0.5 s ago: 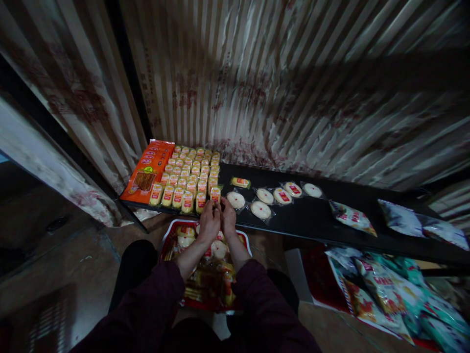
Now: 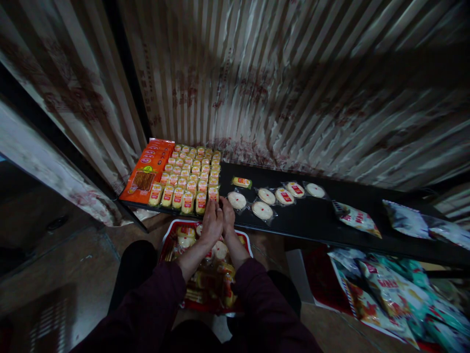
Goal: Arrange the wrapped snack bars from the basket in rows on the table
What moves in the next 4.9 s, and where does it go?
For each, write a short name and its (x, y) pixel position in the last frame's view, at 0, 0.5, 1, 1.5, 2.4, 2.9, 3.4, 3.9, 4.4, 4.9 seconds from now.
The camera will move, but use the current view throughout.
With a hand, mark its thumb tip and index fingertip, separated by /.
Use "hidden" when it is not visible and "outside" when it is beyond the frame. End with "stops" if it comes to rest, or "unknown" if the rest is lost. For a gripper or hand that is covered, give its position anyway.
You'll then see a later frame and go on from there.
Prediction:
yellow wrapped snack bar with red label: hidden hidden hidden hidden hidden hidden hidden (207, 282) (207, 282) (201, 273)
left hand: (219, 208)/(216, 199) (223, 210)/(221, 200) (211, 225)/(215, 209) (204, 229)/(208, 209) (207, 227)/(210, 210) (207, 233)/(213, 216) (204, 269)/(211, 246) (191, 275)/(187, 253) (193, 287)/(183, 260) (198, 280)/(199, 262)
right hand: (218, 204)/(216, 197) (217, 202)/(216, 195) (215, 203)/(218, 196) (215, 203)/(218, 197) (214, 204)/(217, 197) (216, 209)/(219, 200) (213, 243)/(211, 234) (228, 275)/(229, 261) (223, 285)/(230, 267) (218, 276)/(226, 257)

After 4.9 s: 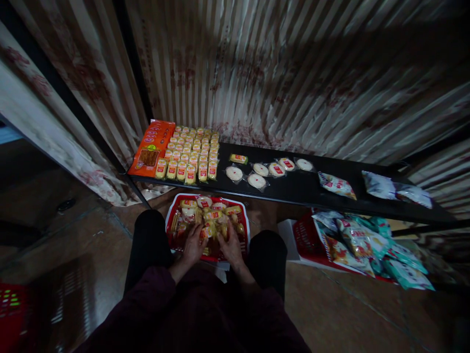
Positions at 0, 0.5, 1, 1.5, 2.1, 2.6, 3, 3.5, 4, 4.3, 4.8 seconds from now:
yellow wrapped snack bar with red label: (205, 233) (202, 230) (206, 233) (208, 229) (209, 225) (210, 224) (209, 226) (209, 224) stops
left hand: (203, 238)/(203, 225) (202, 235)/(200, 226) (207, 239)/(205, 228) (207, 236)/(204, 225) (206, 234)/(206, 220) (208, 231)/(208, 220) (206, 231)/(206, 221) (210, 229)/(209, 222) (207, 227)/(207, 220) (208, 225)/(208, 221) (204, 225)/(206, 221)
right hand: (220, 234)/(226, 220) (218, 234)/(218, 222) (214, 230)/(214, 222) stops

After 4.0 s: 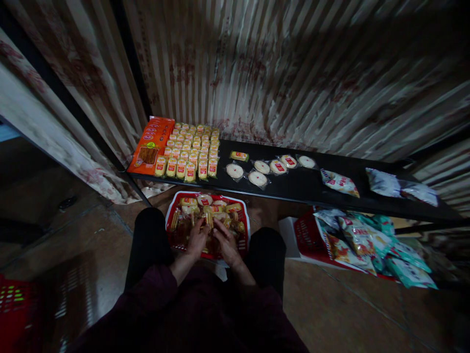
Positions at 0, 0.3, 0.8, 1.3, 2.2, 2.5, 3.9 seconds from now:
yellow wrapped snack bar with red label: (208, 218) (208, 218) (206, 221) (205, 221) (207, 224) (212, 222) (216, 213)
left hand: (207, 225)/(207, 218) (208, 223)/(208, 219) (204, 223)/(206, 220) (202, 223)/(206, 219) (210, 229)/(206, 220) (213, 233)/(211, 222) (213, 223)/(212, 218)

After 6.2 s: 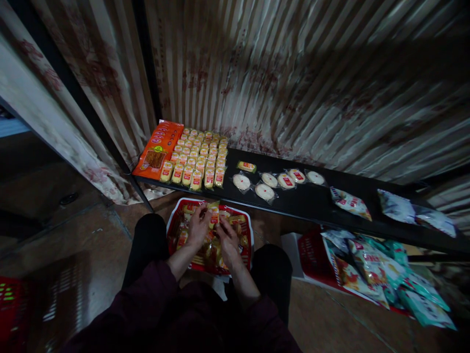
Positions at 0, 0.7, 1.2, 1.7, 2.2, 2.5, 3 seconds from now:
yellow wrapped snack bar with red label: (213, 216) (218, 203) (215, 200) (217, 200) (226, 192) (235, 184) (245, 163)
left hand: (210, 210)/(209, 206) (214, 211)/(214, 204) (211, 209)/(210, 201) (213, 208)/(213, 201) (223, 199)/(222, 196) (230, 193)/(230, 187) (239, 174)/(240, 166)
right hand: (217, 223)/(218, 216) (220, 214)/(221, 206) (215, 208)/(216, 200) (218, 207)/(219, 201) (228, 200)/(227, 195) (237, 191)/(236, 186) (245, 170)/(245, 166)

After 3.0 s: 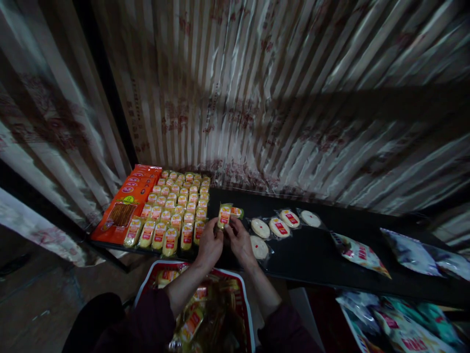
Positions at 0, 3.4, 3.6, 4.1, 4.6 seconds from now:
yellow wrapped snack bar with red label: (225, 216) (213, 185) stops
yellow wrapped snack bar with red label: (235, 212) (235, 212) (235, 212) (230, 210) (225, 210)
right hand: (226, 224)/(226, 216) (224, 192)/(223, 190) (228, 193)/(227, 193) (228, 213)/(227, 205) (229, 215)/(222, 205)

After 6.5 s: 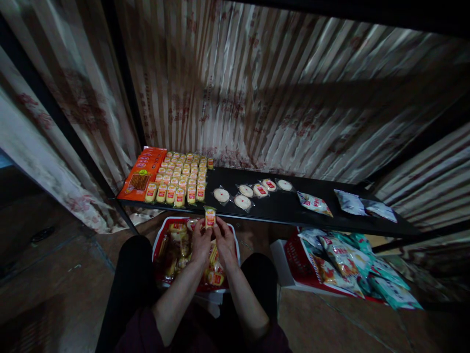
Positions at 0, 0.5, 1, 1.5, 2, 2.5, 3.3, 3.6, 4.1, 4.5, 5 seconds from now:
left hand: (212, 227)/(208, 220) (210, 228)/(209, 217) (210, 233)/(210, 219) (207, 234)/(206, 223) (209, 228)/(206, 224) (208, 229)/(207, 225) (206, 231)/(208, 228) (206, 232)/(210, 229) (209, 231)/(210, 228) (210, 232)/(208, 227) (212, 240)/(211, 227)
right hand: (215, 224)/(214, 216) (214, 230)/(214, 218) (214, 231)/(216, 219) (211, 234)/(214, 223) (209, 239)/(209, 224) (214, 237)/(212, 225) (216, 237)/(212, 227) (223, 234)/(212, 228) (217, 237)/(216, 226) (216, 236)/(216, 227) (216, 235)/(213, 231)

